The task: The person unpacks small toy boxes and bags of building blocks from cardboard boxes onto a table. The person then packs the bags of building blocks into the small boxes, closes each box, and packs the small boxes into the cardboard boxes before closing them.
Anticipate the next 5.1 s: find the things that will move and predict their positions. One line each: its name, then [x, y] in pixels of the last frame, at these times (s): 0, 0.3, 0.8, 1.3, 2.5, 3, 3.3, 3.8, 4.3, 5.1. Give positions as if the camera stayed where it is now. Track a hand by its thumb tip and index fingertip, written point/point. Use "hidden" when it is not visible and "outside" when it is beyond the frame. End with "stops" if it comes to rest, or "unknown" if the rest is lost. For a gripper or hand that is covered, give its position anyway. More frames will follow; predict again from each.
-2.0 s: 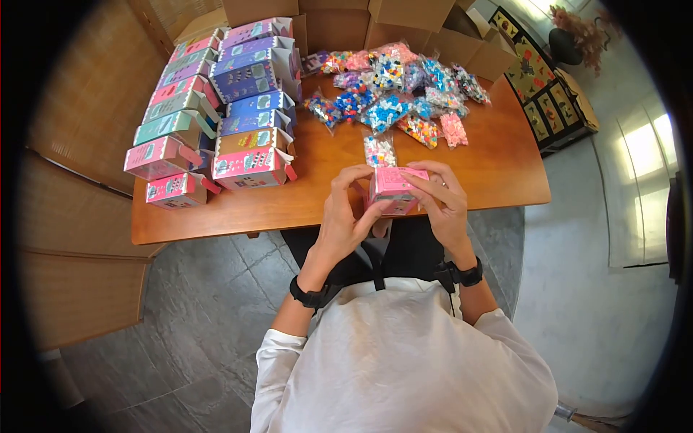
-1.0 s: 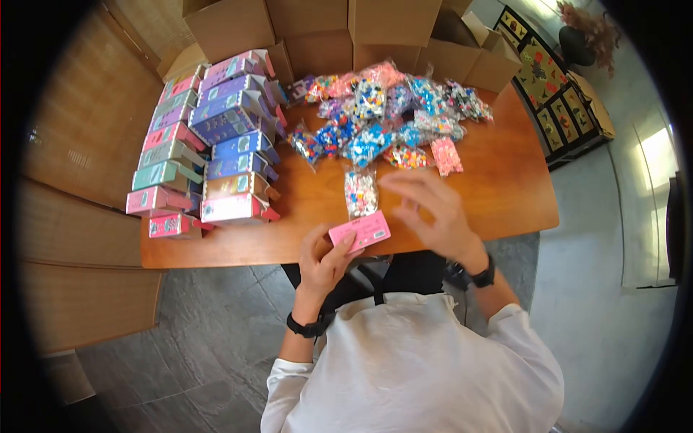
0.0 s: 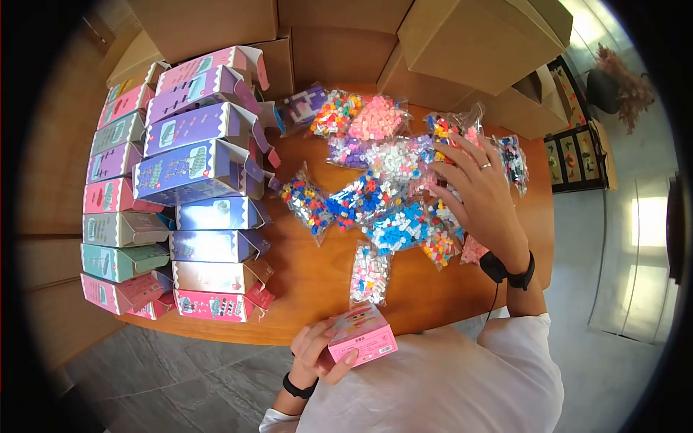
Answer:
light pink toy box with barcode: [362, 336] [361, 335] [363, 335] [363, 337] [360, 336] [359, 337] [361, 335] [361, 334] [355, 334] [410, 349]
bag of white and pastel blocks: [401, 156] [401, 156] [391, 155] [414, 116] [418, 160] stops
bag of lavender blocks: hidden hidden hidden hidden hidden [483, 195] [483, 195] [473, 212] [469, 187] [469, 187]
left hand: [349, 351]/[332, 336] [348, 344]/[331, 330] [357, 338]/[355, 340] [361, 339]/[356, 343] [361, 339]/[350, 340] [361, 347]/[345, 343] [362, 347]/[344, 342] [361, 345]/[341, 342] [363, 341]/[345, 339] [335, 359]/[321, 367]
right hand: [438, 187]/[436, 167] [434, 178]/[432, 159] [404, 173]/[397, 131] [423, 138]/[438, 109] [444, 230]/[454, 209] [425, 268]/[423, 246] [457, 265]/[481, 237] [493, 225]/[504, 208] [540, 209]/[543, 198] [419, 352]/[427, 328]

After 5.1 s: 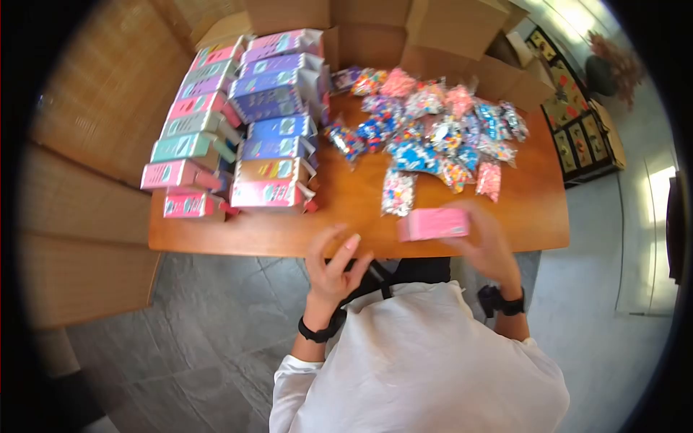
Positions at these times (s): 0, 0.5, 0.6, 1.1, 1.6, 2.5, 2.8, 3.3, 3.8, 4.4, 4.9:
light pink toy box with barcode: [435, 224] [465, 217] [461, 210] [456, 209] [453, 196] [460, 187] stops
bright pink YNP toy box: [269, 195] [276, 198] [282, 203] [321, 240] [437, 258] [433, 225] [429, 226] [433, 224] stops
small bag of pink blocks: [488, 180] [488, 180] [488, 180] [488, 180] [488, 180] [488, 180] [488, 180] [488, 180] [504, 193] [457, 248] [478, 225]
left hand: [368, 250]/[356, 237] [270, 218]/[275, 184] [271, 218]/[275, 186] [325, 259]/[291, 244] [426, 276]/[420, 241] [438, 240]/[433, 218] [429, 250]/[420, 217] [435, 238]/[420, 210] [431, 246]/[432, 196] [437, 245]/[441, 192] [422, 242]/[431, 216]
right hand: [445, 239]/[448, 209] [472, 231]/[479, 205] [467, 223]/[474, 194] [468, 232]/[506, 181] [464, 220]/[473, 187] [507, 176]/[508, 162] [521, 151]/[523, 140] [506, 175]/[518, 166] [501, 203]/[509, 201] [468, 247]/[472, 225] [498, 229]/[492, 213]

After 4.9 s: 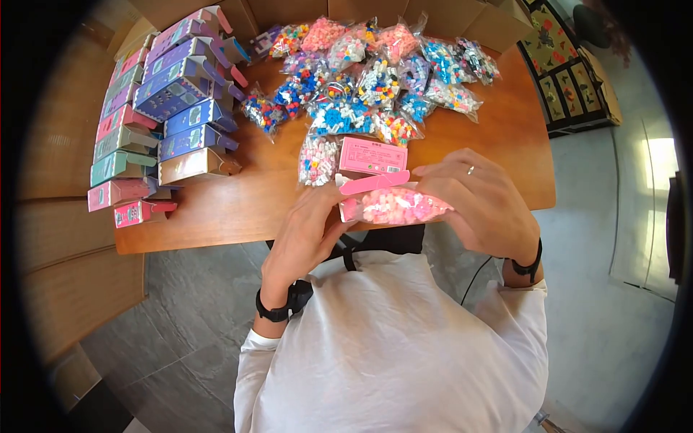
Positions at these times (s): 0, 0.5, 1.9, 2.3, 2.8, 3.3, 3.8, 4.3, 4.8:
light pink toy box with barcode: [374, 156] [374, 156] [374, 156] [374, 156] [374, 156] [372, 159] [372, 140] stops
bright pink YNP toy box: [370, 197] [373, 197] [374, 197] [370, 213] [371, 212] [370, 191] [372, 171] stops
brown toy box: [195, 166] [195, 166] [195, 166] [195, 166] [195, 166] [204, 177] [342, 239] [369, 214] [370, 207]
small bag of pink blocks: [398, 206] [370, 202] hidden hidden hidden hidden hidden hidden hidden
left hand: [346, 220]/[349, 191] [349, 222]/[334, 186] [353, 225]/[358, 205] [334, 231]/[340, 217] [203, 195]/[188, 162] [186, 191]/[181, 163] [329, 252]/[293, 235] [342, 229]/[344, 206] [351, 227]/[344, 211]
right hand: [434, 208]/[418, 189] [412, 214]/[401, 180] [390, 216]/[386, 194] [370, 227]/[366, 210] [369, 221]/[392, 157] [368, 207]/[388, 134] [372, 193]/[391, 115] [422, 176]/[426, 106] [413, 15]/[429, 21]

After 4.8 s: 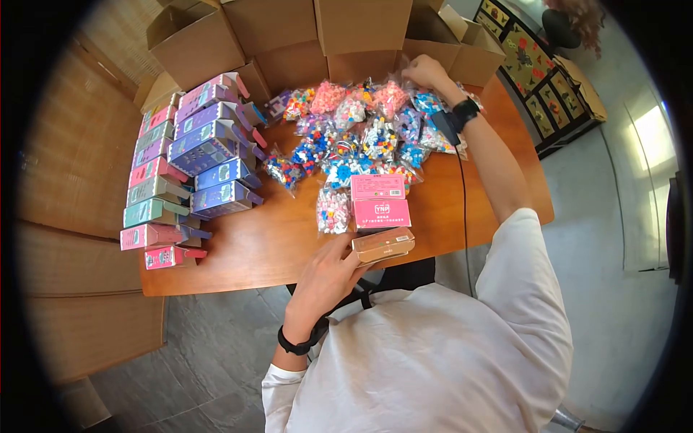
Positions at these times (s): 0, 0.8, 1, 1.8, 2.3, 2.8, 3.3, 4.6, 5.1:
brown toy box: [382, 246] [379, 246] [378, 246] [377, 243] [377, 225] [371, 241] [366, 239] [370, 239] [372, 241]
bag of blue, red and white blocks: hidden [493, 170] [477, 183] [476, 253] [369, 263] [388, 265] [382, 248] [374, 247] [371, 246]
left hand: [368, 264]/[360, 250] [368, 260]/[360, 238] [368, 260]/[359, 238] [369, 259]/[355, 237] [360, 267]/[358, 249] [363, 266]/[349, 239] [365, 265]/[353, 238] [365, 265]/[352, 238] [368, 264]/[356, 232]
right hand: [400, 69]/[415, 72] [507, 156]/[507, 155] [479, 198]/[481, 192] [482, 261]/[479, 235] [381, 255]/[371, 251] [412, 265]/[397, 260] [390, 261]/[382, 233] [383, 256]/[377, 246] [402, 254]/[381, 244]

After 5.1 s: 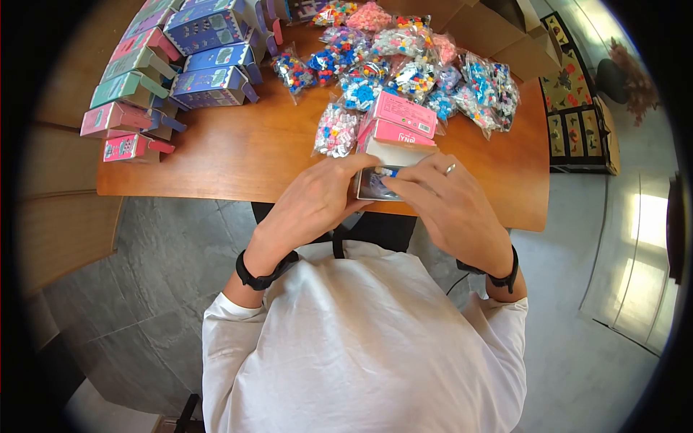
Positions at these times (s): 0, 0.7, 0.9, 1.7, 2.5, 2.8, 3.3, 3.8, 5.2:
pink toy box with scalloped trim: [114, 120] [114, 120] [114, 120] [114, 120] [114, 120] [114, 120] [120, 121] [100, 204] [385, 233]
left hand: [367, 202]/[369, 161] [364, 199]/[370, 178] [364, 204]/[360, 174] [357, 208]/[355, 169] [118, 183]/[113, 140] [110, 173]/[106, 138] [97, 136]/[93, 104] [105, 222]/[74, 201] [350, 253]/[355, 242]
right hand: [415, 203]/[397, 183] [420, 188]/[426, 160] [394, 206]/[398, 178] [389, 204]/[392, 187] [436, 219]/[479, 190] [470, 219]/[502, 190] [493, 198]/[523, 182] [501, 147]/[513, 133] [394, 302]/[367, 288]

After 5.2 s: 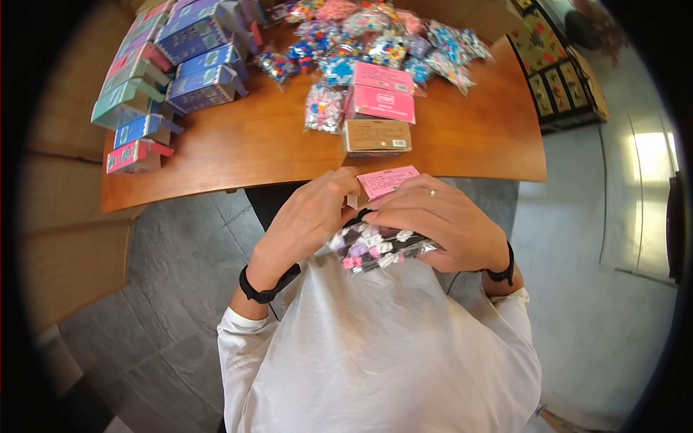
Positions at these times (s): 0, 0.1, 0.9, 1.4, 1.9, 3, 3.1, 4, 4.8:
pink toy box with scalloped trim: [384, 186] [367, 185] [353, 181] [308, 168] [248, 174] [273, 120] [311, 119] [507, 113] [332, 64]
bag of black, white and purple blocks: [377, 247] [375, 228] [368, 181] hidden hidden hidden hidden hidden hidden
left hand: [353, 209]/[355, 188] [343, 209]/[343, 187] [325, 202]/[312, 174] [293, 192]/[253, 165] [245, 205]/[169, 205] [268, 153]/[183, 110] [317, 158]/[230, 80] [128, 159]/[126, 136] [336, 106]/[269, 17]
right hand: [406, 245]/[373, 223] [399, 231]/[369, 205] [406, 193]/[367, 158] [399, 172]/[397, 145] [437, 195]/[437, 180] [473, 148]/[478, 125] [463, 136]/[464, 98] [514, 122]/[527, 122] [343, 122]/[390, 23]

